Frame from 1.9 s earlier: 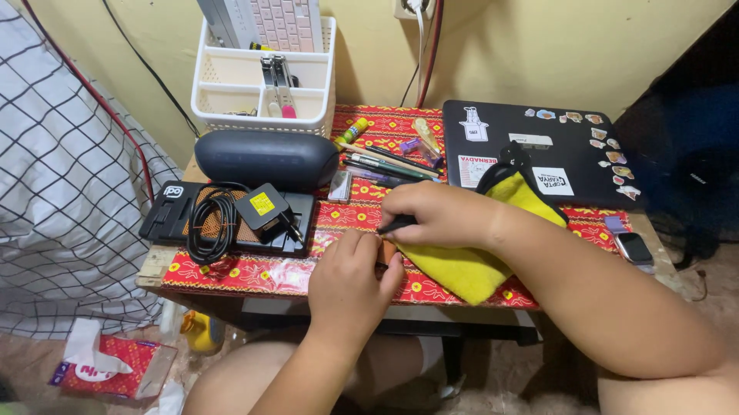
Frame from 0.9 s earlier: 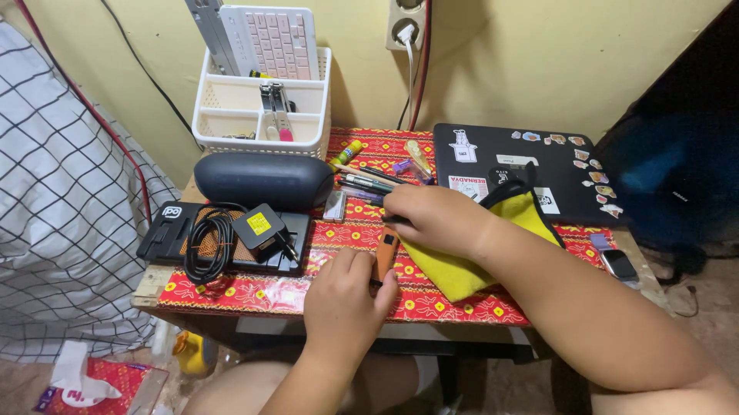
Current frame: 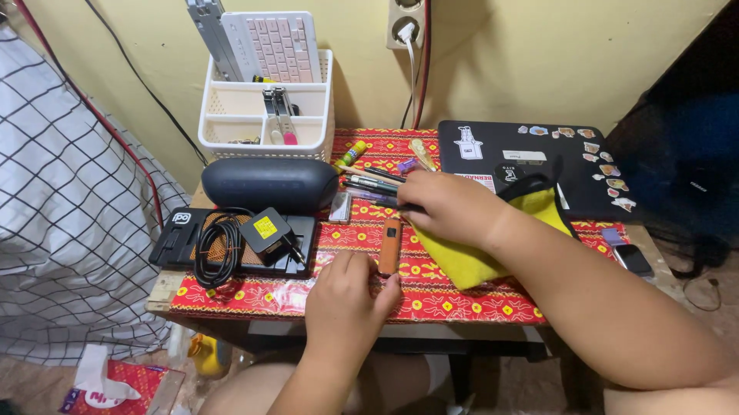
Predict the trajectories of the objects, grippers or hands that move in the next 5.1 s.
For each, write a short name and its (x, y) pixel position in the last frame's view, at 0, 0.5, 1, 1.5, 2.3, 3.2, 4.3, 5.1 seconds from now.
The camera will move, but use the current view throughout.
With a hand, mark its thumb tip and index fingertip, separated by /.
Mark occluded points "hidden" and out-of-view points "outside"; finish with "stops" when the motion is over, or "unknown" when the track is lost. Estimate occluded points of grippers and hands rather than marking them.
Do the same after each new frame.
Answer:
yellow cloth with black trim: (485, 247) (482, 258) (481, 260) (485, 257) (479, 267) stops
slim orange rectangular device: (390, 247) (389, 248) (388, 249) (388, 249) (387, 260) (385, 261) (388, 249) (386, 250)
right hand: (409, 214)/(407, 208) (403, 235)/(396, 232) (401, 240)/(398, 238) (404, 237)/(400, 234) (396, 264)/(388, 259) (390, 262)/(382, 257) (398, 257)/(387, 251) (396, 269)/(389, 267)

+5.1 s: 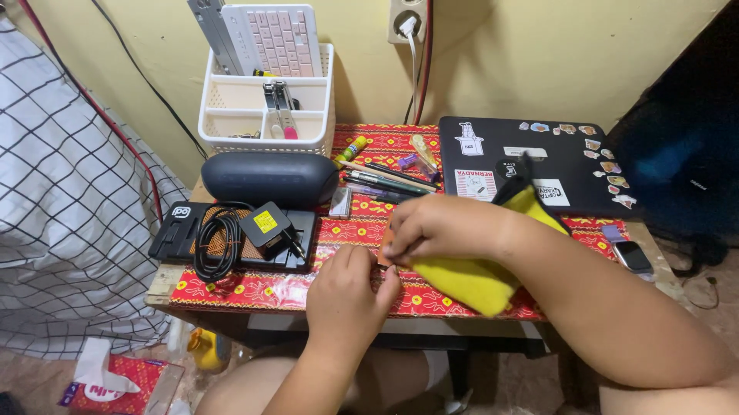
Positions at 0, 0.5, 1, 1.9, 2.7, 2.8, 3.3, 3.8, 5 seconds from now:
yellow cloth with black trim: (483, 265) (479, 268) (480, 257) (482, 249) (490, 244) (492, 248) (483, 259) (489, 253) (491, 250)
right hand: (396, 265)/(389, 263) (395, 266)/(382, 262) (397, 237)/(385, 231) (399, 218)/(397, 213) (411, 217)/(407, 216) (411, 218)/(417, 223) (401, 246)/(387, 241) (406, 233)/(400, 230) (408, 227)/(400, 225)

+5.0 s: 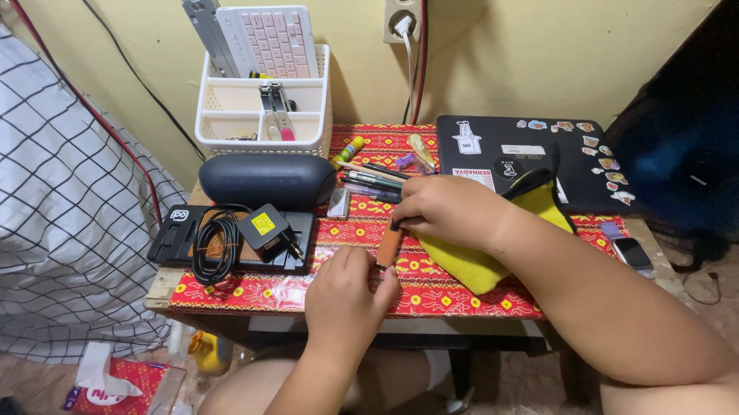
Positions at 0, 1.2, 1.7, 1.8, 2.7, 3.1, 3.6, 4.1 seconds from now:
yellow cloth with black trim: (490, 249) (486, 251) (483, 249) (478, 263) (486, 249) (474, 279) (473, 276) (475, 263)
slim orange rectangular device: (390, 242) (390, 243) (390, 242) (385, 253) (392, 241) (380, 262) (382, 259) (384, 256)
right hand: (406, 227)/(398, 225) (399, 225)/(398, 223) (401, 224)/(395, 220) (393, 250)/(380, 246) (411, 218)/(412, 226) (392, 272)/(372, 262) (390, 268)/(376, 266) (392, 251)/(379, 247)

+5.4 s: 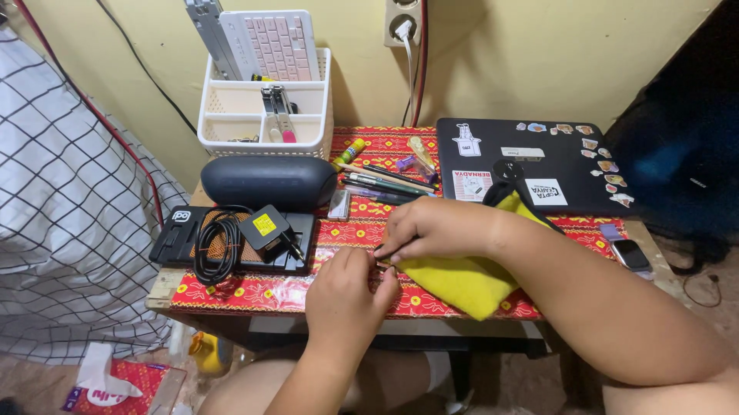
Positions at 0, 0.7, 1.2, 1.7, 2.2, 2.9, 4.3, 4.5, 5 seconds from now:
yellow cloth with black trim: (476, 269) (479, 259) (480, 251) (483, 248) (487, 251) (479, 269) (480, 251) (476, 270) (475, 270)
slim orange rectangular device: (382, 258) (388, 246) (389, 243) (390, 242) (390, 242) (389, 245) (390, 243) (385, 254) (383, 257)
right hand: (394, 264)/(374, 259) (396, 237)/(383, 232) (404, 222)/(389, 219) (404, 222)/(395, 220) (399, 230)/(405, 232) (393, 261)/(394, 262) (403, 224)/(391, 222) (393, 260)/(378, 254) (392, 259)/(376, 253)

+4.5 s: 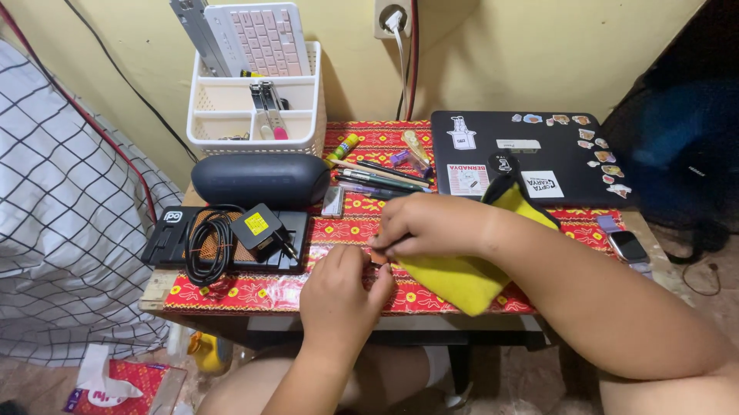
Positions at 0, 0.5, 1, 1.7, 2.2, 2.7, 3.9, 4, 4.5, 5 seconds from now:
yellow cloth with black trim: (471, 265) (470, 265) (469, 249) (472, 232) (473, 246) (474, 242) (472, 243) (468, 247) (434, 212) (339, 175)
slim orange rectangular device: (379, 251) (377, 254) (384, 241) (384, 237) (383, 241) (384, 239) (381, 237) (386, 233) (381, 144) (293, 120)
right hand: (387, 257)/(372, 251) (386, 256)/(371, 250) (389, 223)/(379, 217) (403, 196)/(393, 186) (399, 230)/(386, 229) (398, 217)/(389, 215) (388, 214)/(386, 202) (394, 220)/(387, 216) (391, 137)/(387, 117) (291, 115)/(294, 108)

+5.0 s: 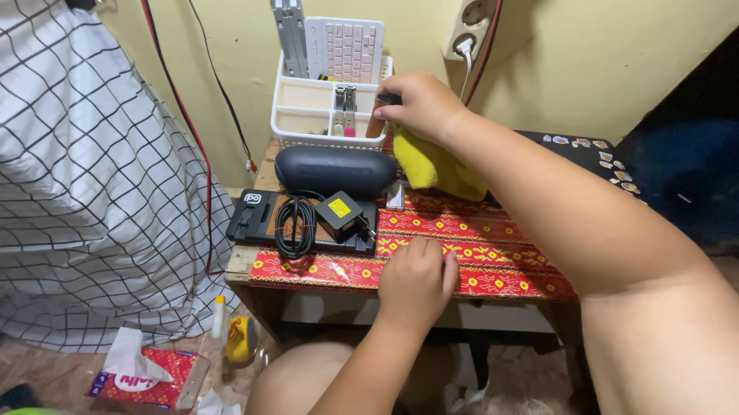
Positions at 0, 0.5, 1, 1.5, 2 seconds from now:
yellow cloth with black trim: (434, 164) (495, 167) (488, 243) stops
left hand: (449, 255)/(434, 260) (448, 254)/(434, 262) (453, 260)/(455, 232) (453, 259)/(446, 244) (452, 258)/(443, 246)
right hand: (378, 113)/(380, 107) (440, 116)/(441, 112) (399, 148)/(396, 148) (355, 133)/(337, 142) (359, 126)/(354, 127)

